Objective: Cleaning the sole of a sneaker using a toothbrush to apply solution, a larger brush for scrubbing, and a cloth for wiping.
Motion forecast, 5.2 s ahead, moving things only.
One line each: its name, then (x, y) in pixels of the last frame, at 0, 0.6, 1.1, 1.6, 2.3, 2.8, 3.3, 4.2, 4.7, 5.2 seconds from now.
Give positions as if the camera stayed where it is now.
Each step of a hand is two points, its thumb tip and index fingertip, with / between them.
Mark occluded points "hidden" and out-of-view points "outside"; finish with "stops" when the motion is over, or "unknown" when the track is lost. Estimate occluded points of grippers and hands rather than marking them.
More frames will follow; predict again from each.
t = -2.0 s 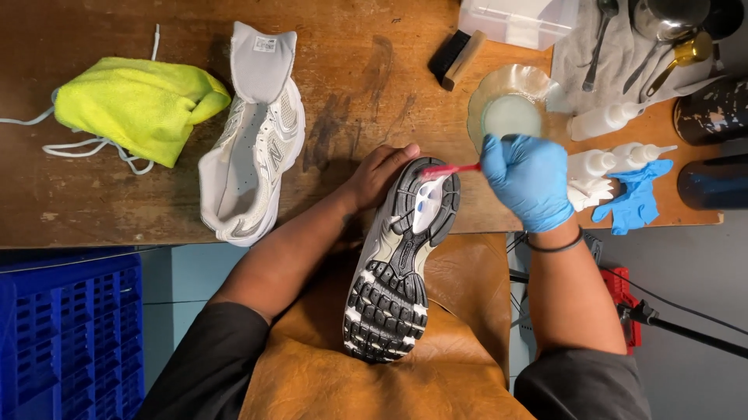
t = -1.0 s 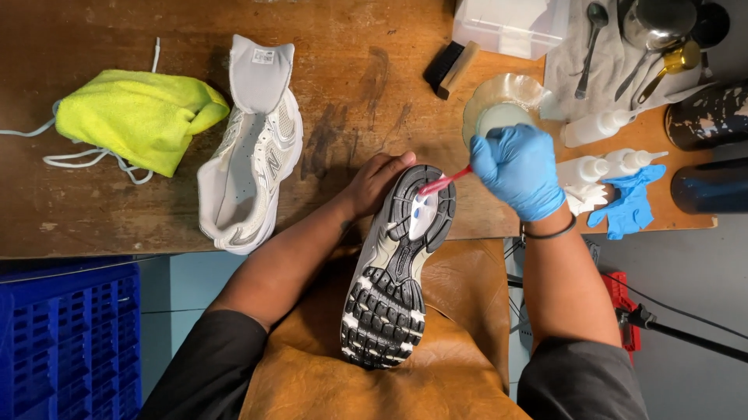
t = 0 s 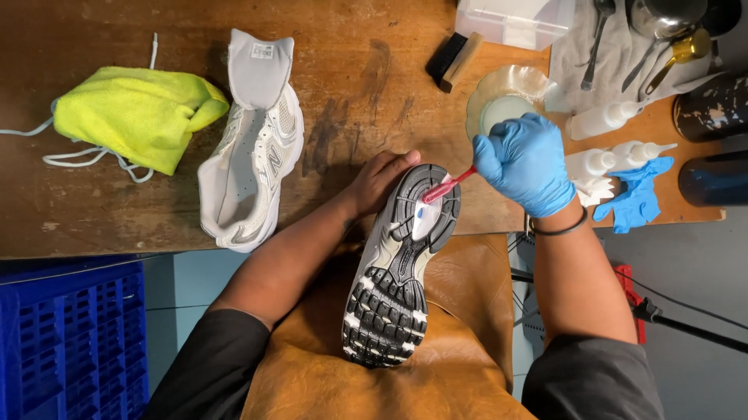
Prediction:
red toothbrush: (456, 181) (483, 174) (476, 161) (481, 198) (516, 153) (513, 159) (498, 197) (471, 183) (477, 164) (479, 154)
left hand: (416, 151)/(406, 187) (426, 148)/(410, 188) (423, 150)/(412, 189) (424, 148)/(415, 190) (419, 144)/(416, 180) (418, 145)/(413, 180) (407, 149)/(430, 166) (421, 155)/(412, 188) (428, 150)/(418, 188) (411, 156)/(436, 170)
right hand: (482, 130)/(508, 155) (509, 143)/(524, 172) (499, 133)/(519, 161) (505, 167)/(521, 195) (533, 191)/(534, 165) (533, 192)/(529, 168) (528, 197)/(515, 186) (491, 144)/(509, 174) (504, 130)/(520, 155) (498, 104)/(533, 133)

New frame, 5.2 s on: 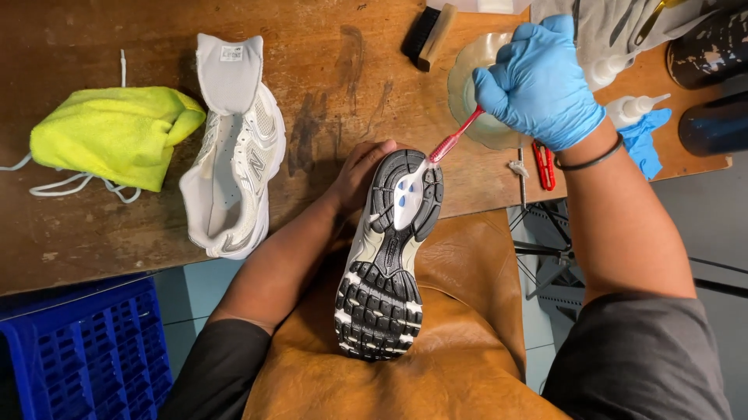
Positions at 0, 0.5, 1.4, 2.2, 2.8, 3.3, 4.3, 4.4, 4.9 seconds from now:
red toothbrush: (460, 131) (461, 138) (450, 181) (450, 197) (447, 208) (446, 193) (453, 189) (440, 216) (451, 212)
left hand: (389, 142)/(418, 153) (388, 139)/(416, 151) (394, 136)/(404, 167) (393, 135)/(398, 171) (399, 133)/(395, 171) (396, 131)/(394, 168) (396, 137)/(409, 157) (394, 137)/(413, 152) (393, 144)/(420, 154)
right hand: (474, 76)/(514, 102) (477, 93)/(502, 123) (484, 139)/(504, 171) (476, 142)/(500, 168) (474, 146)/(504, 175) (475, 134)/(511, 165) (475, 146)/(510, 176) (463, 153)/(502, 180) (471, 142)/(512, 165)

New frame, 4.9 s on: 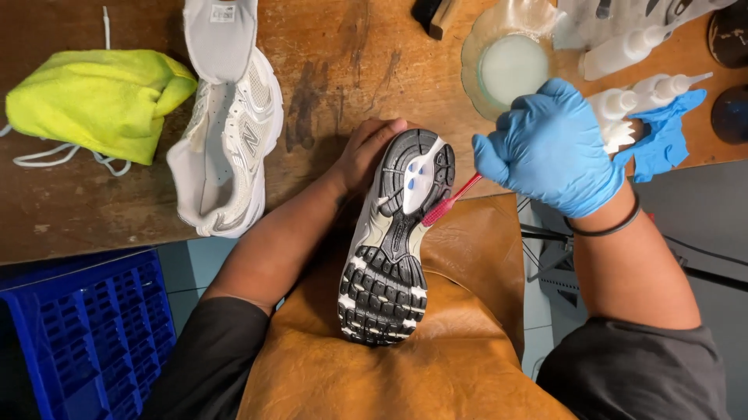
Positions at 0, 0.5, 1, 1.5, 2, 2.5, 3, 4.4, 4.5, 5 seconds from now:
white sneaker with black treaded sole: (394, 236) (390, 231) (392, 228) (392, 232) (385, 227) (362, 128) (374, 122) (368, 96) (360, 98) (314, 117)
red toothbrush: (458, 195) (462, 183) (478, 164) (475, 169) (459, 182) (461, 122) (444, 131) (443, 148) stops
left hand: (400, 118)/(428, 130) (404, 110)/(411, 141) (407, 105)/(402, 145) (405, 106)/(405, 145) (409, 92)/(414, 130) (337, 145)/(355, 163) (270, 210)/(285, 211) (289, 136)/(334, 133) (282, 114)/(310, 109) (308, 124)/(263, 12)
right hand: (486, 120)/(528, 146) (487, 129)/(517, 151) (513, 124)/(534, 152) (511, 127)/(529, 160) (490, 149)/(499, 181) (486, 157)/(484, 135) (471, 163)/(460, 147) (403, 60)/(354, 65) (373, 91)/(341, 70) (397, 76)/(388, 37)

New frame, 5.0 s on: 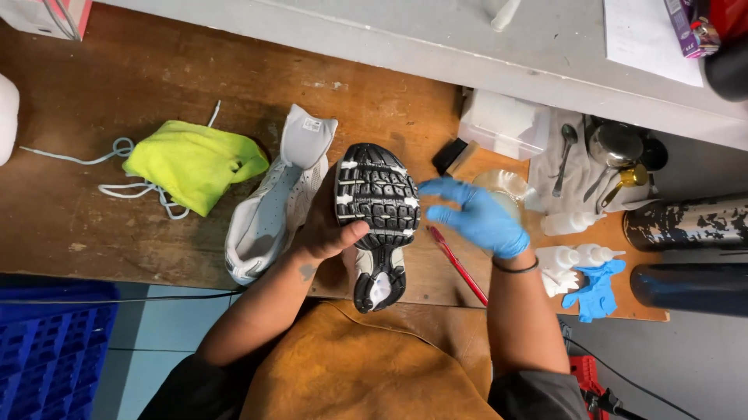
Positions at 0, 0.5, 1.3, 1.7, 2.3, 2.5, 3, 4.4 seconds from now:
white sneaker with black treaded sole: (376, 225) (395, 220) (407, 216) (413, 230) (436, 252) (434, 261) (421, 253) (407, 228)
wooden brush with black bristles: (455, 157) (455, 160) (488, 186) (455, 254) (507, 196) (501, 240) (478, 265) (466, 200)
left hand: (373, 229)/(361, 155) (400, 256)/(367, 167) (417, 245)/(389, 184) (434, 256)/(429, 197) (436, 275)/(447, 219) (438, 277)/(447, 223) (433, 285)/(433, 219) (432, 261)/(389, 206)
right hand: (428, 209)/(425, 182) (447, 187)/(466, 153) (489, 225)/(501, 174) (463, 290)/(460, 243) (479, 304)/(461, 222) (479, 312)/(465, 238) (459, 328)/(445, 275) (450, 237)/(477, 185)

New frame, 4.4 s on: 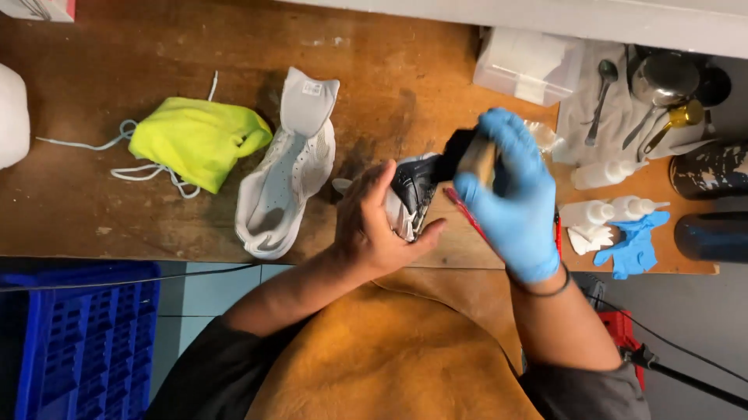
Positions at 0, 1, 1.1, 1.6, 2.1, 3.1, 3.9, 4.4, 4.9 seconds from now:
white sneaker with black treaded sole: (410, 196) (426, 209) (436, 227) (460, 249) (382, 236) (392, 223) (396, 210) (396, 200) (396, 188)
wooden brush with black bristles: (470, 160) (468, 192) (482, 185) (500, 203) (429, 204) (449, 187) (439, 220) (446, 198) (447, 178)
left hand: (441, 229)/(387, 174) (447, 268)/(415, 150) (456, 264)/(434, 160) (486, 278)/(451, 193) (418, 294)/(372, 188) (406, 286)/(395, 185) (400, 253)/(413, 166) (400, 253)/(412, 159) (391, 207)/(392, 137)
right hand: (455, 202)/(482, 141) (491, 192)/(472, 161) (502, 195)/(483, 157) (486, 252)/(495, 179) (429, 231)/(434, 183) (418, 241)/(440, 181) (419, 258)/(445, 203) (424, 244)/(447, 184) (413, 224)/(443, 166)

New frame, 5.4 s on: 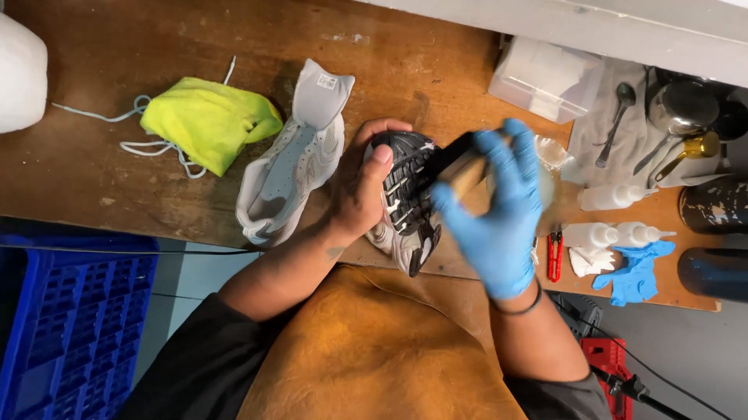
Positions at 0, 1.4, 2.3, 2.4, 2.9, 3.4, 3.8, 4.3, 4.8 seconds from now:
white sneaker with black treaded sole: (403, 198) (391, 185) (386, 195) (390, 199) (388, 195) (392, 198) (411, 227) (413, 233) (416, 240)
wooden brush with black bristles: (460, 169) (416, 227) (434, 205) (454, 192) (447, 180) (424, 209) (452, 169) (464, 138) (454, 148)
left hand: (382, 155)/(404, 136) (352, 159)/(380, 133) (326, 151)/(356, 130) (325, 153)/(354, 133) (334, 156)/(355, 137) (353, 152)/(377, 139) (400, 132)/(423, 146) (423, 136)/(428, 155) (427, 142)/(435, 163)
right hand: (420, 208)/(449, 154) (402, 265)/(425, 207) (420, 225)/(447, 175) (425, 205)/(467, 158) (434, 200)/(452, 158) (416, 223)/(429, 165) (414, 218)/(420, 168) (425, 190)/(438, 137) (422, 197)/(439, 143)

